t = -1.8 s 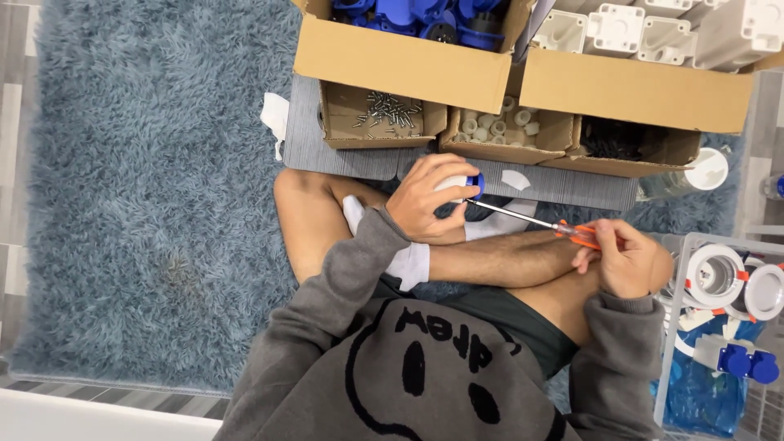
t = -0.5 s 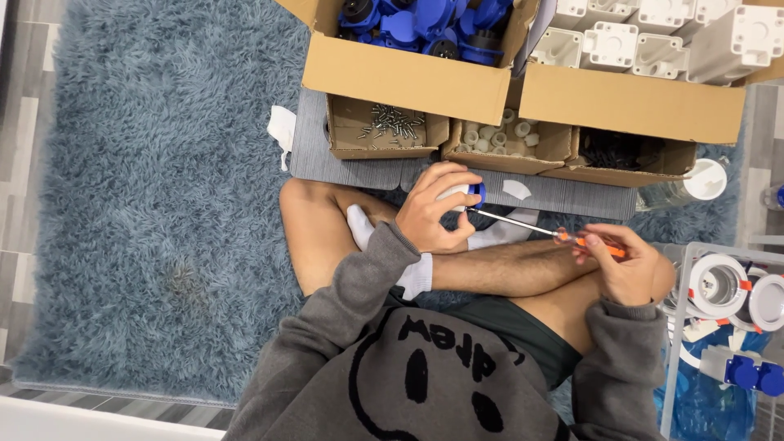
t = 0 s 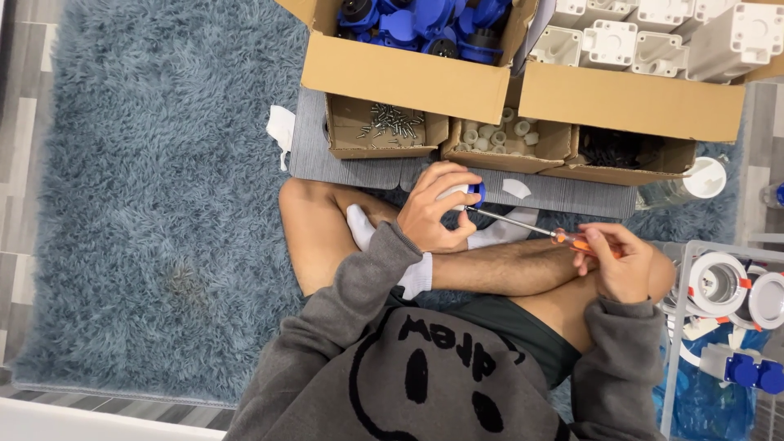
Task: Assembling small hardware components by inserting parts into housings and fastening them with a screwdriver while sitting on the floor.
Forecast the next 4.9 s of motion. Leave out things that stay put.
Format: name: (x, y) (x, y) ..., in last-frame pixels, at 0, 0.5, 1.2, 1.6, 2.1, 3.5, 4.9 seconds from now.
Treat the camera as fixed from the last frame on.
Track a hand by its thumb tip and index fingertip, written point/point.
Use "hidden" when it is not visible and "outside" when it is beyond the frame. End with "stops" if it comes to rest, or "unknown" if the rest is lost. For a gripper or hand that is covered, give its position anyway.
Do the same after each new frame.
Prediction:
orange-handled screwdriver: (548, 233) (547, 232) (546, 233) (549, 229) (550, 228) (572, 231) (569, 236)
left hand: (462, 213)/(474, 202) (462, 213)/(475, 203) (460, 212)/(472, 203) (460, 214)/(473, 205) (462, 216)/(475, 206) (465, 194)/(471, 189) (455, 213)/(471, 185)
right hand: (591, 232)/(586, 229) (594, 237)/(582, 226) (597, 229)/(585, 233) (591, 243)/(592, 222) (585, 247)/(589, 224) (602, 245)/(608, 240) (641, 251)/(639, 245)

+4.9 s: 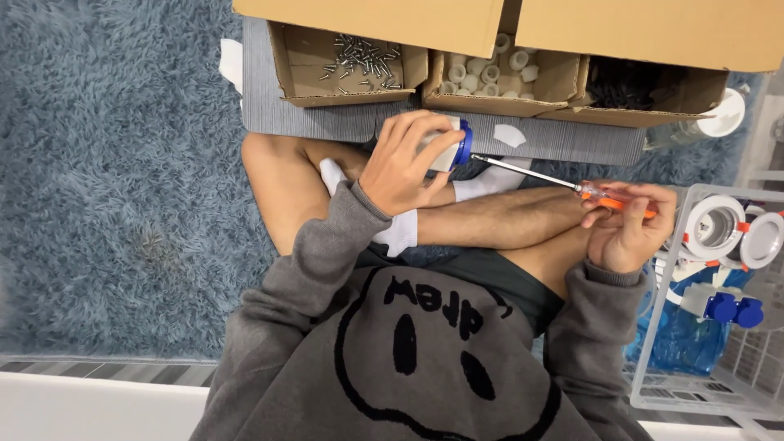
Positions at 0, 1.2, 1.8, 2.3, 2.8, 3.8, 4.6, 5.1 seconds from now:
orange-handled screwdriver: (566, 185) (552, 191) (543, 190) stops
left hand: (441, 166)/(458, 133) (456, 167)/(465, 152) (449, 175)/(464, 158) (451, 177)/(465, 161) (449, 176)/(460, 164) stops
right hand: (643, 199)/(641, 192) (620, 192)/(607, 194) (576, 213)/(589, 192) (584, 200)/(588, 187) (588, 188)/(581, 181) (574, 211)/(589, 190) (585, 190)/(581, 183) (581, 192)/(578, 184)

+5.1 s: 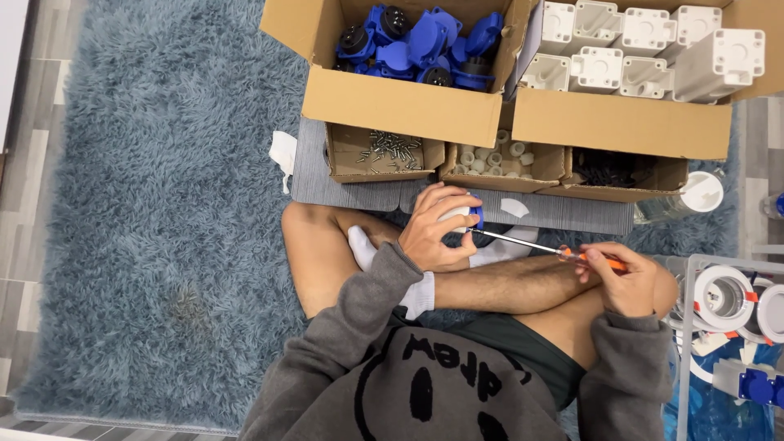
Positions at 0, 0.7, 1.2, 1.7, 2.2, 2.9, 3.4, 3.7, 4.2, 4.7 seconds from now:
orange-handled screwdriver: (551, 250) (566, 256) (534, 268) (486, 239) (500, 236) (500, 232) (502, 218) stops
blue socket with hinged lid: (477, 218) (477, 211) (477, 221) (477, 213) (480, 213) (477, 213) (472, 211) (477, 214) (476, 248) (474, 254)
white square plastic housing: (457, 219) (457, 213) (454, 218) (456, 209) (469, 214) (471, 209) (473, 205) stops
left hand: (466, 235)/(474, 225) (474, 234)/(485, 224) (428, 197)/(432, 194) (466, 215)/(466, 207) (470, 230)/(495, 203) (484, 234)/(499, 209) (484, 233)/(495, 204) (492, 238)/(497, 210) (493, 271)/(479, 254) (489, 276)/(477, 258)
right hand: (589, 254)/(585, 248) (599, 274)/(605, 262) (554, 279)/(555, 267) (487, 244)/(492, 234) (505, 249)/(509, 238) (499, 245)/(510, 231) (497, 267)/(493, 247) (517, 245)/(514, 231) (491, 235)/(486, 224) (493, 235)/(486, 235)

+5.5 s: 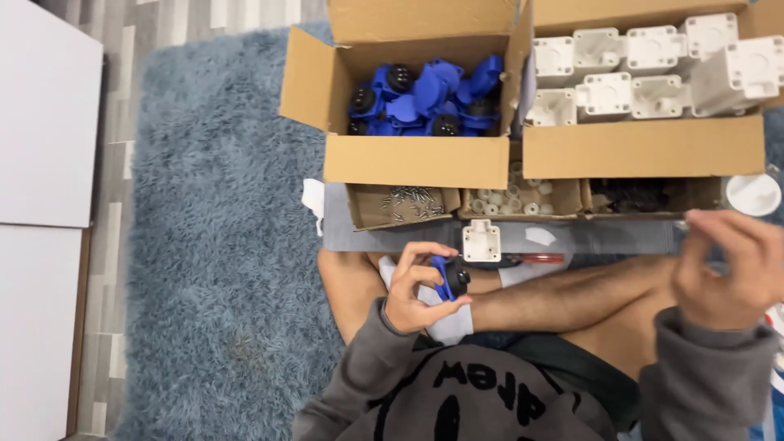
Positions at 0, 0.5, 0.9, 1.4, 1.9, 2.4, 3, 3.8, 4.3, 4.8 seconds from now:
orange-handled screwdriver: (505, 258) (505, 258) (503, 256) (508, 257) (529, 316) (543, 285) (533, 276) (524, 269) (520, 274) (514, 280)
blue socket with hinged lid: (450, 278) (425, 277) (414, 277) (407, 276) (404, 265) (407, 254) (413, 248) (423, 245) (422, 249) (415, 254)
left hand: (467, 301)/(441, 283) (428, 293)/(417, 265) (390, 276)/(412, 260) (382, 270)/(409, 258) (378, 256)/(402, 248) (385, 244)/(407, 235) (394, 239)/(415, 228) (402, 232)/(423, 227) (414, 233)/(426, 234) (408, 240)/(420, 238)
right hand: (709, 226)/(698, 217) (538, 284)/(535, 272) (508, 265)/(513, 253) (519, 268)/(522, 257) (568, 332)/(554, 313) (584, 304)/(581, 277) (578, 289)/(584, 267) (563, 282)/(568, 273) (561, 302)/(557, 268) (553, 305)/(549, 272)

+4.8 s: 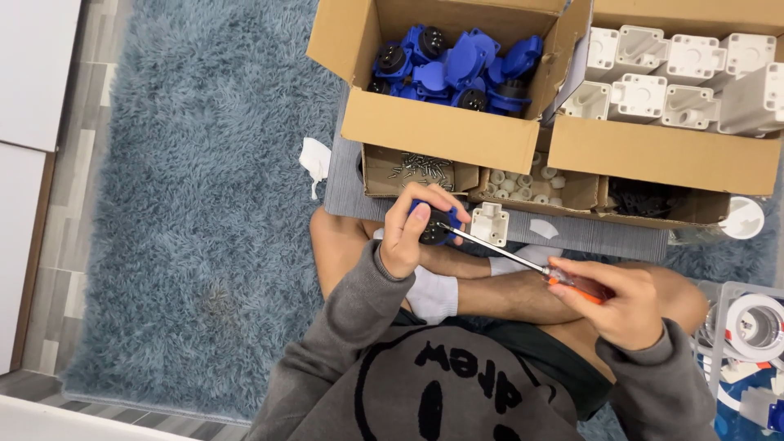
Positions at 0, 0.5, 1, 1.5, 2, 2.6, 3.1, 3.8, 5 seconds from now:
orange-handled screwdriver: (528, 263) (519, 257) (517, 253) (512, 250) (509, 249) (503, 246) (506, 253) (512, 284) (505, 303)
blue socket with hinged lid: (434, 224) (434, 220) (434, 219) (431, 216) (428, 214) (425, 212) (425, 204) (428, 247) (415, 260)
left hand: (428, 209)/(441, 208) (423, 202)/(437, 205) (422, 195)/(438, 202) (414, 189)/(440, 199) (415, 185)/(438, 197) (411, 182)/(434, 194) (408, 177)/(433, 187) (416, 221)/(443, 233) (410, 240)/(426, 244)
right hand: (556, 294)/(558, 261) (550, 284)/(551, 250) (549, 273)/(554, 247) (545, 274)/(547, 249) (540, 271)/(544, 247) (536, 269)/(539, 245) (524, 279)/(529, 260) (525, 312)/(530, 291) (530, 340)/(525, 306)

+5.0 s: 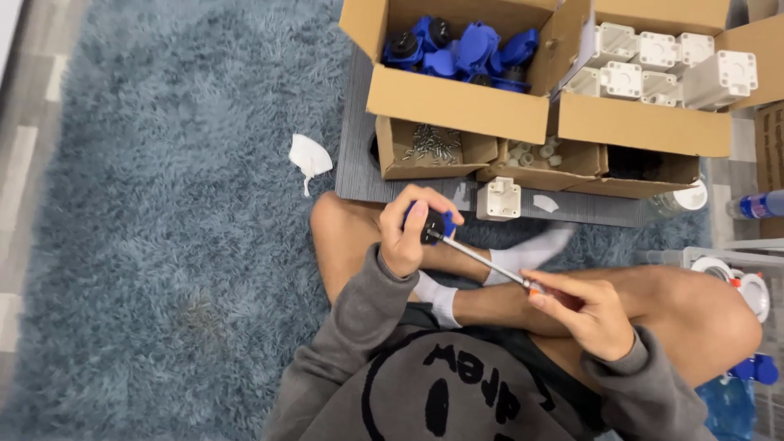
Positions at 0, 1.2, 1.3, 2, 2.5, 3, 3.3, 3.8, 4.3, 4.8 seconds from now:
orange-handled screwdriver: (508, 273) (509, 262) (507, 261) (505, 264) (500, 263) (476, 256) (473, 236) (508, 240) stops
blue socket with hinged lid: (430, 225) (425, 211) (424, 208) (423, 210) (414, 213) (394, 204) (416, 213) (443, 230) (469, 248) (464, 250)
left hand: (424, 205)/(440, 209) (409, 180)/(435, 192) (407, 178)/(432, 189) (412, 189)/(429, 193) (400, 197)/(418, 195) (394, 209)/(383, 170) (435, 229)/(416, 190) (435, 218)/(454, 207) (453, 227)/(475, 222) (452, 223)/(473, 233)
right hand: (536, 305)/(528, 273) (528, 262)/(529, 245) (522, 271)/(524, 247) (508, 276)/(510, 248) (503, 273)/(499, 249) (485, 264)/(480, 250) (475, 247)/(474, 232) (470, 258)/(472, 228) (465, 264)/(483, 221) (478, 270)/(481, 235)

